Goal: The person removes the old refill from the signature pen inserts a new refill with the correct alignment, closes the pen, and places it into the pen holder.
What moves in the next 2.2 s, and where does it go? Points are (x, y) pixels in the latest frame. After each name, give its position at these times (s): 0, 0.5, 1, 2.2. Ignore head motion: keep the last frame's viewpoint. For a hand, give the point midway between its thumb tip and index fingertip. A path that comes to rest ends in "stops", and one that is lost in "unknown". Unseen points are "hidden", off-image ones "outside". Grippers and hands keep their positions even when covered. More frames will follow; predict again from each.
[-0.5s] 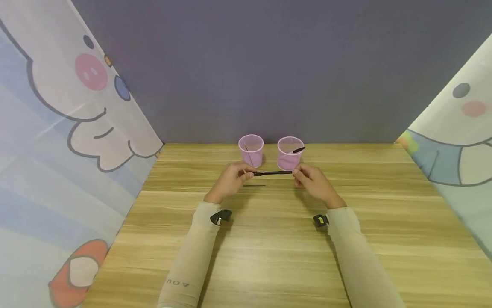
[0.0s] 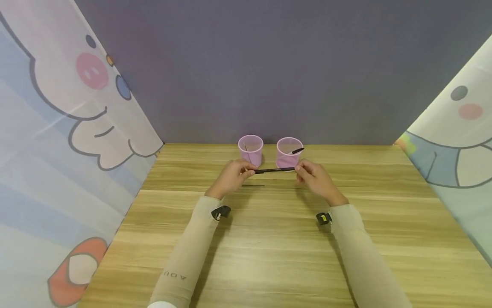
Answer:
black signature pen: (275, 170) (279, 164) (282, 159) (293, 154)
left hand: (255, 172) (259, 168) (257, 164) (239, 167)
right hand: (298, 172) (304, 164) (309, 158) (312, 150)

